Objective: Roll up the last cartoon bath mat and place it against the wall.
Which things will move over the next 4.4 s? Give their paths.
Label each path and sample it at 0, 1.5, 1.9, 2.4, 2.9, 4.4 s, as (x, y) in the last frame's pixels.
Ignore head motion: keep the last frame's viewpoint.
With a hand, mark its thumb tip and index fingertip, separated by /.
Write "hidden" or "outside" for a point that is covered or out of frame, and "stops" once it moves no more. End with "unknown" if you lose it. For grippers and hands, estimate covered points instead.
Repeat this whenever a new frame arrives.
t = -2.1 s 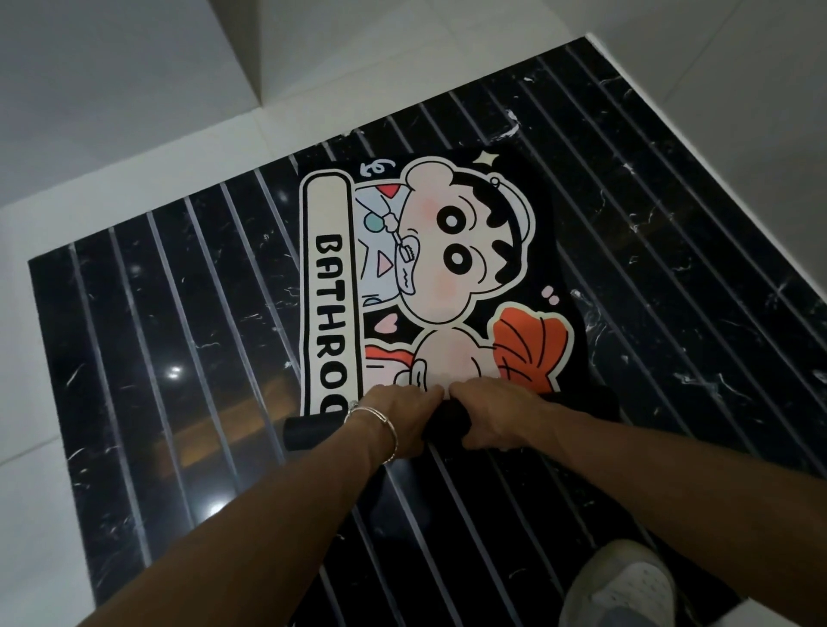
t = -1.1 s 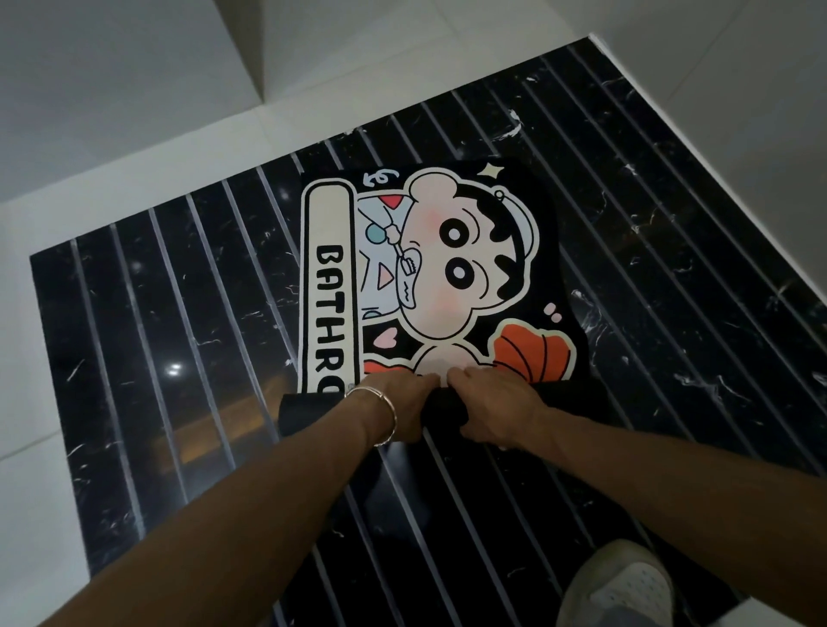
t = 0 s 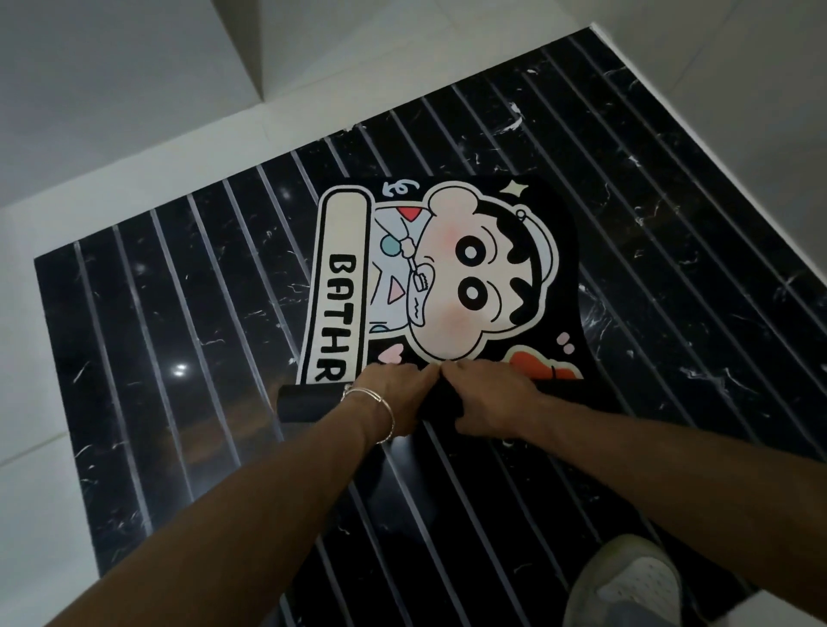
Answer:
black cartoon bath mat: (439, 306) (448, 323) (449, 330) (450, 333) (453, 340) (450, 358)
right hand: (457, 418)/(446, 375) (459, 421)/(448, 379) (458, 417)/(449, 373) (454, 416)/(446, 375) (455, 414)/(447, 371) (450, 405)/(441, 358)

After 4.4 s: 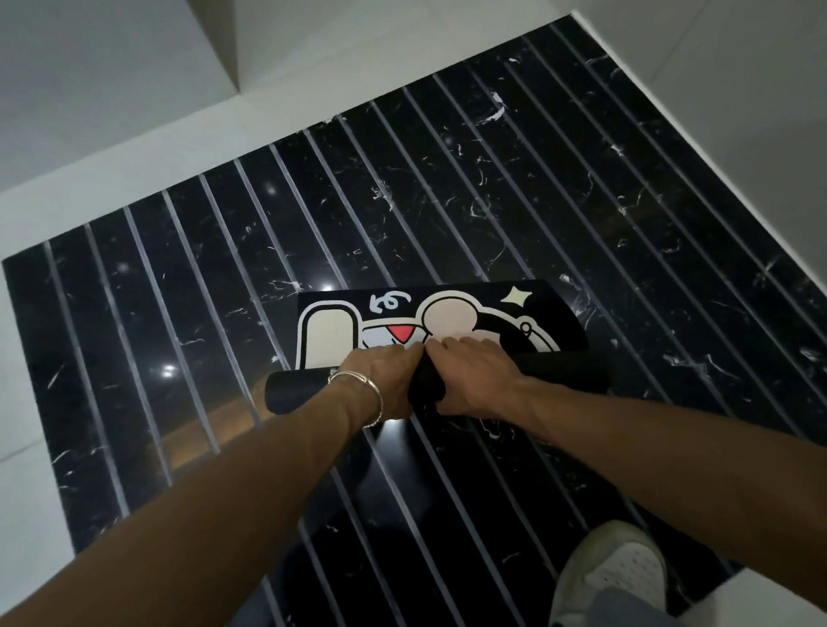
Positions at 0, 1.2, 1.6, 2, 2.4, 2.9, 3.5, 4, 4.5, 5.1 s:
black cartoon bath mat: (435, 352) (432, 367) (429, 370) (431, 367) (433, 371) (431, 347) (361, 202) (356, 161) (318, 128) (300, 126)
left hand: (411, 395)/(415, 352) (416, 398)/(414, 355) (406, 392)/(406, 345) (415, 379)/(416, 332) (423, 391)/(424, 335) (424, 376)/(412, 324) (389, 235)/(356, 208) (381, 226)/(347, 185) (361, 159)/(319, 129) (365, 162)/(289, 103)
right hand: (436, 399)/(427, 352) (437, 400)/(429, 350) (432, 397)/(421, 343) (440, 395)/(429, 347) (445, 404)/(431, 370) (437, 370)/(421, 326) (380, 211)/(361, 91) (304, 35)/outside (242, 141)/(283, 33) outside

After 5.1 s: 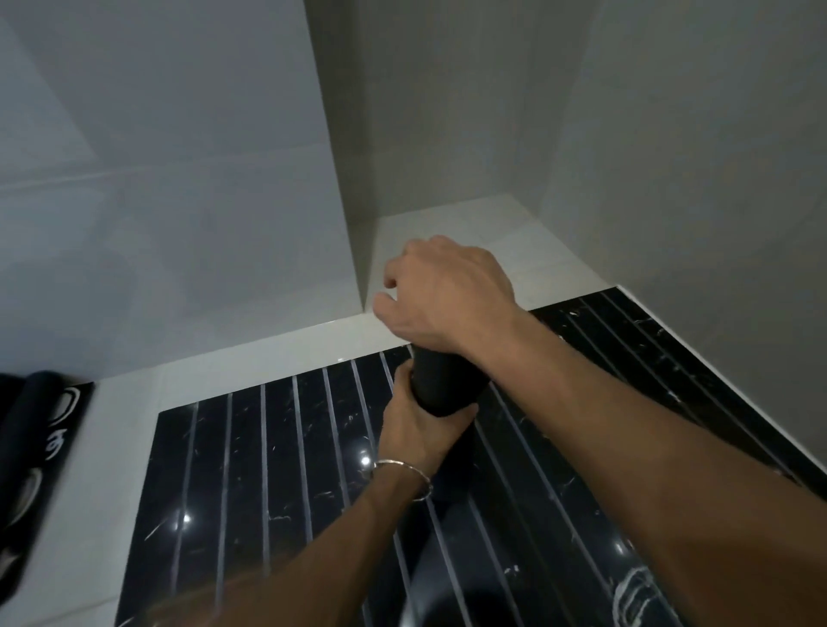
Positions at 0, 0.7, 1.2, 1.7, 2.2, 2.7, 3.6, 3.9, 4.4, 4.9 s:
black cartoon bath mat: (446, 385) (391, 328) (325, 305) (160, 345) (105, 407) (34, 473) (48, 478) (37, 473) (23, 479) (17, 481)
left hand: (480, 408)/(431, 360) (402, 268)/(383, 271) (224, 233)/(302, 266) (117, 342)/(158, 345) (88, 442)/(94, 414) (46, 495)/(3, 493) (55, 524)/(20, 496) (45, 490)/(18, 489) (18, 493)/outside (5, 498)/outside
right hand: (384, 285)/(387, 275) (364, 399)/(393, 322) (309, 340)/(334, 297) (229, 330)/(211, 307) (138, 381)/(109, 365) (64, 439)/(14, 440) (69, 446)/(35, 434) (50, 442)/(37, 434) (2, 463)/outside (16, 485)/(10, 462)

